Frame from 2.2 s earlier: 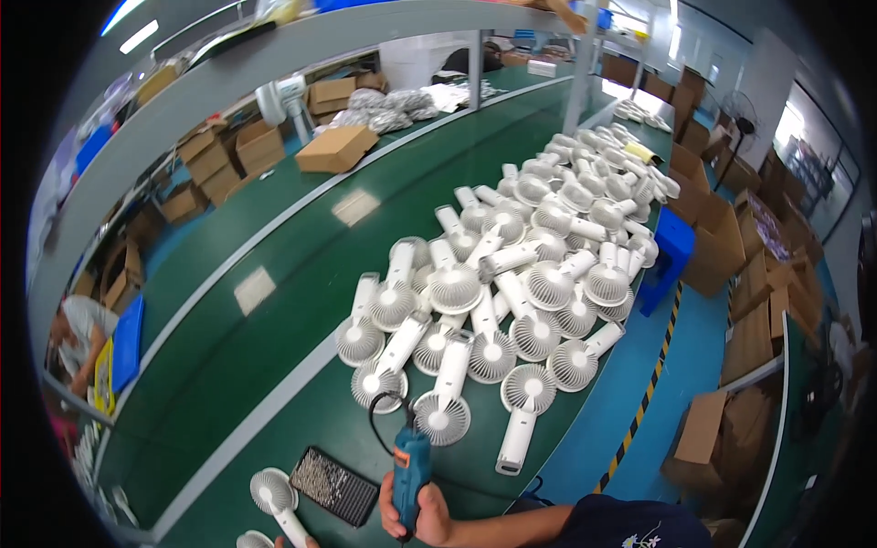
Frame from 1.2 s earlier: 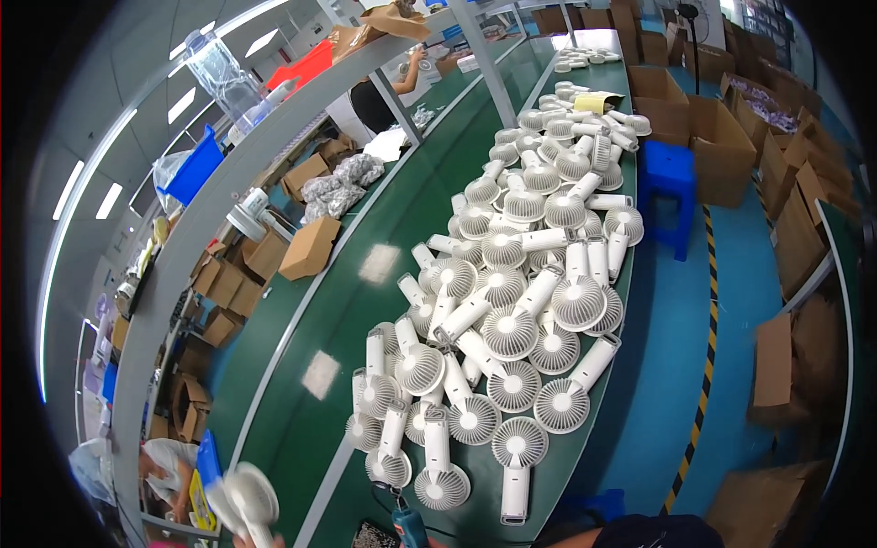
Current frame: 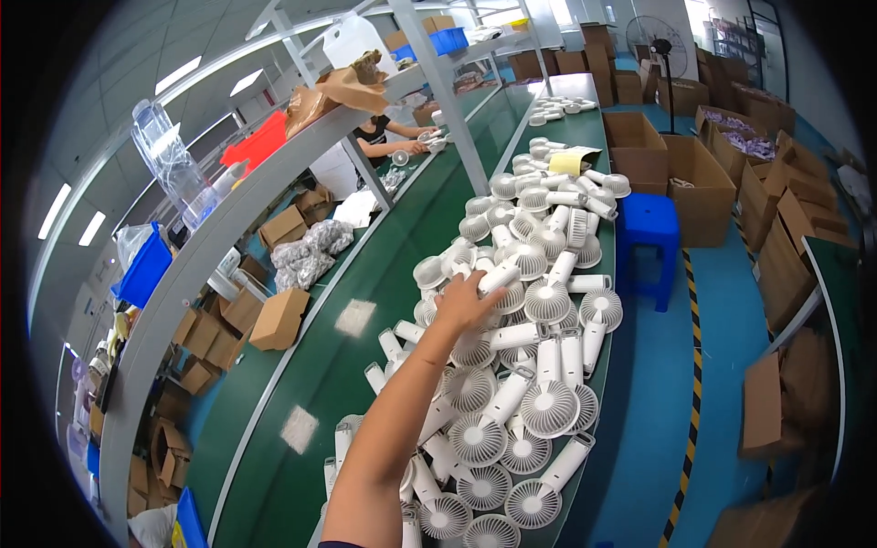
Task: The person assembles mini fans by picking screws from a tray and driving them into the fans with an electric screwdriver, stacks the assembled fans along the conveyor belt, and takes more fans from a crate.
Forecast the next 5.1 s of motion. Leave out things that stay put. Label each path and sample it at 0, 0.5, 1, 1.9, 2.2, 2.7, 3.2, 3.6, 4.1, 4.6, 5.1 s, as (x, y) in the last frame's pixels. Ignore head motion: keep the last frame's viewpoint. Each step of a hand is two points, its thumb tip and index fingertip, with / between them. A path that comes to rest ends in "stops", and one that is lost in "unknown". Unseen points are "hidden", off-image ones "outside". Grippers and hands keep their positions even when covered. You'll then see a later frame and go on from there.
white mini fan: (463, 267) (446, 275) (446, 275) (446, 275) hidden hidden hidden hidden hidden hidden hidden
white mini fan: (434, 271) (427, 259) (427, 259) (427, 259) (427, 259) (427, 259) (427, 259) (437, 256) (458, 274) (458, 274) (451, 265)
left hand: (506, 292)/(481, 272) (493, 305)/(478, 276) (450, 371)/(442, 340) outside outside outside outside outside outside outside outside
right hand: outside outside outside outside (422, 281)/(422, 265) (472, 235)/(471, 223) (455, 247)/(479, 240) (455, 253)/(474, 252) (510, 192)/(522, 202) (468, 247)/(481, 218) (436, 270)/(438, 250)

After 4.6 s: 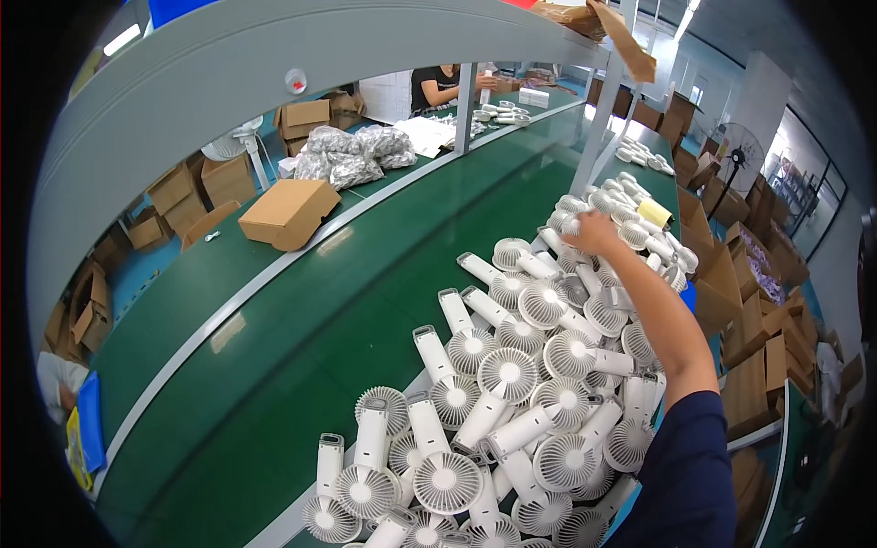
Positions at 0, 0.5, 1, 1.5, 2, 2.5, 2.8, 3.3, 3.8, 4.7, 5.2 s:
white mini fan: (519, 258) (517, 246) (521, 237) (532, 224) (548, 268) (583, 237) (605, 255) (595, 256) hidden hidden hidden
white mini fan: (497, 282) (497, 282) (497, 282) (497, 282) (497, 282) (497, 282) (497, 282) (497, 282) (497, 282) (512, 283) (525, 279)
right hand: (558, 241)/(576, 221) (509, 246)/(514, 226) (531, 241)/(539, 215) (541, 244)/(549, 227) (564, 285)/(573, 276) (607, 252)/(600, 233) (629, 270)/(621, 248) (619, 268)/(615, 244) (500, 255)/(505, 224) (509, 291)/(514, 261) (512, 242)/(527, 235)

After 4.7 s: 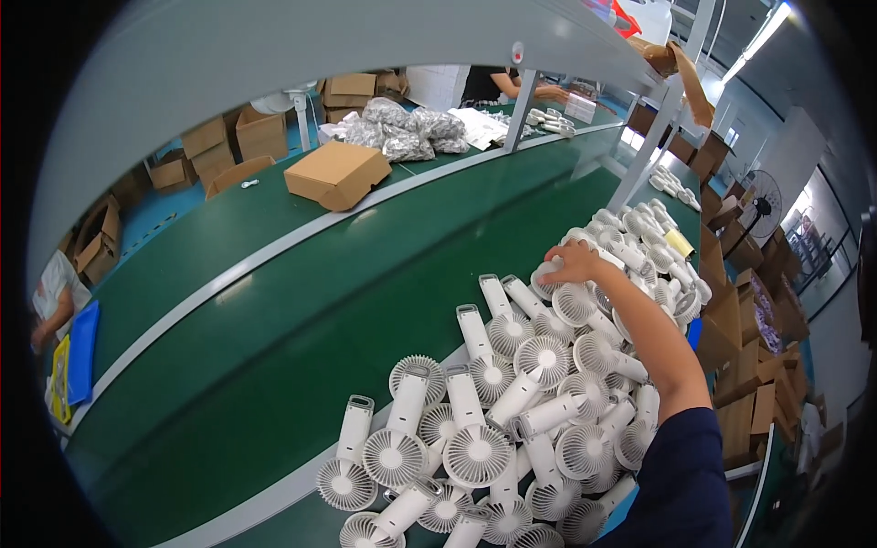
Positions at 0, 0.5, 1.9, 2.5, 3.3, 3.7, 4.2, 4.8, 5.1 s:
white mini fan: (550, 279) (557, 279) (570, 252) (578, 269) hidden hidden hidden hidden hidden
right hand: (543, 287)/(550, 260) (553, 242)/(566, 239) (600, 275)/(593, 251) (600, 278)/(585, 257) (576, 249)/(563, 230) outside unknown

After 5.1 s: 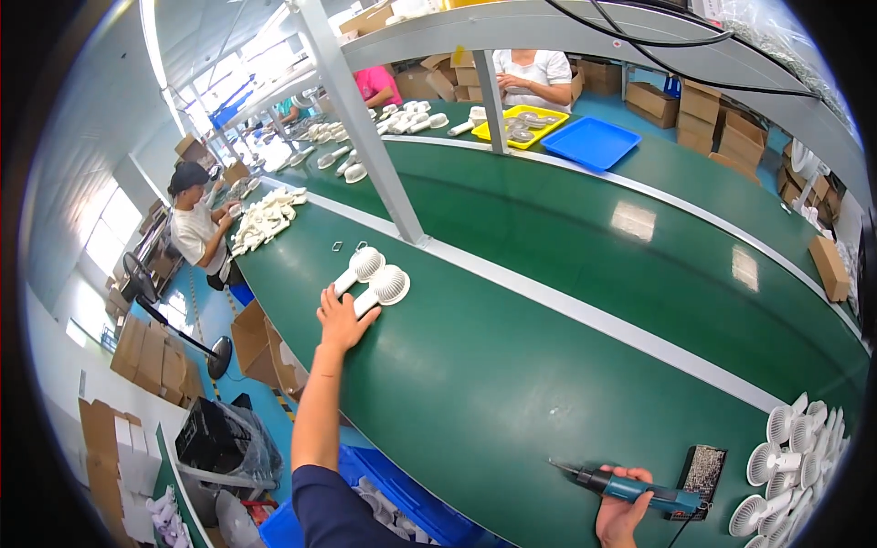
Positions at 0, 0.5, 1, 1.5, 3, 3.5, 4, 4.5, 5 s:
teal electric screwdriver: (637, 490) (630, 489) hidden (764, 537) (745, 522) (741, 533) (730, 531) (727, 528) (756, 516)
white mini fan: (382, 290) (436, 330) (611, 459) (643, 490) (631, 469) (630, 470) stops
white mini fan: (359, 270) (407, 313) (595, 443) (637, 472) (571, 477) stops
left hand: (377, 311)/(349, 299) (436, 359)/(410, 339) (596, 486)/(580, 455) (582, 545)/(633, 513) (630, 524)/(647, 510) (631, 525)/(651, 511) (630, 522)/(649, 509) stops

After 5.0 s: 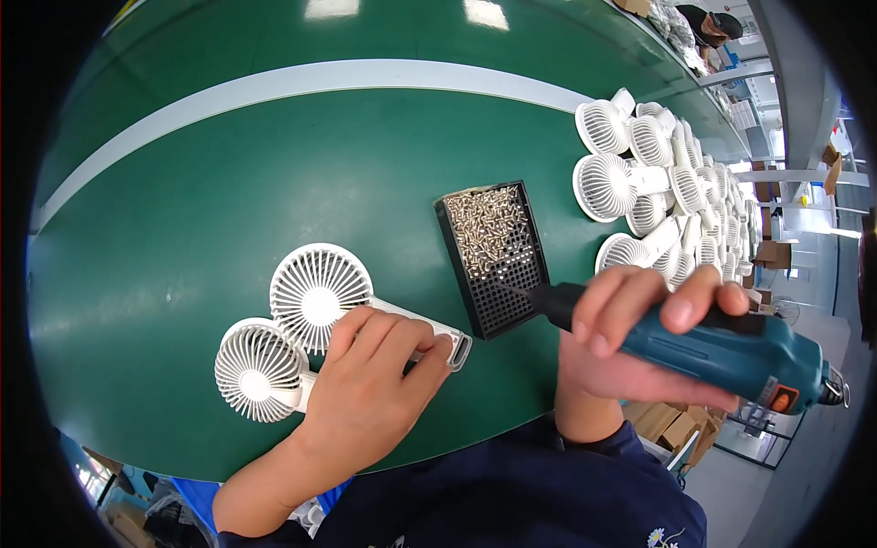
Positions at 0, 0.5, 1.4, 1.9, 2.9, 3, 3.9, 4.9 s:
teal electric screwdriver: (692, 342) (676, 310) (687, 331) (636, 473) (696, 364) (692, 366) (686, 290) (683, 298)
white mini fan: (356, 311) (355, 308) (352, 308) (353, 306) (344, 304) (346, 307) (330, 294) (325, 298)
white mini fan: (284, 378) (284, 378) (284, 378) (284, 378) (284, 378) (284, 378) (394, 352) (396, 351)
left hand: (434, 372)/(439, 348) (432, 369)/(437, 342) (433, 363)/(435, 336) (430, 361)/(443, 334) (421, 374)/(428, 338) (375, 414)/(371, 367) (419, 376)/(404, 332) (423, 372)/(403, 341)
right hand: (730, 426)/(756, 280) (706, 391)/(696, 245) (722, 410)/(736, 262) (627, 490)/(649, 461) (725, 418)/(736, 316) (720, 420)/(728, 321) (716, 370)/(702, 230) (732, 372)/(722, 230)

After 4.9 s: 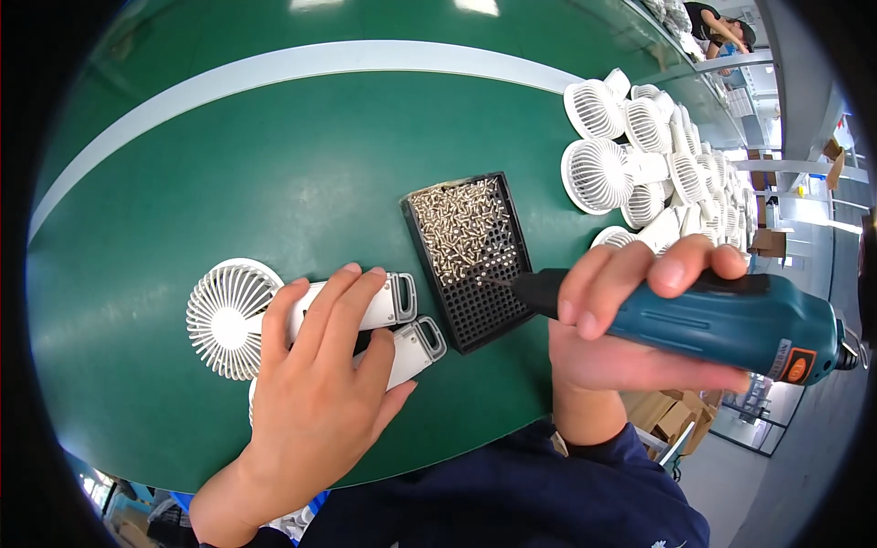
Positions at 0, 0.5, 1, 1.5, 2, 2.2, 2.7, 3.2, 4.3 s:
teal electric screwdriver: (692, 318) (659, 403) (638, 440) (699, 329) (654, 438) (654, 435) (698, 312) (691, 296) (644, 471)
right hand: (740, 402)/(744, 240) (728, 468)/(735, 343) (674, 510)/(670, 395) (748, 406)/(764, 265) (693, 492)/(685, 376) (689, 495)/(690, 390) (738, 396)/(749, 242) (729, 389)/(731, 222) (659, 490)/(667, 441)

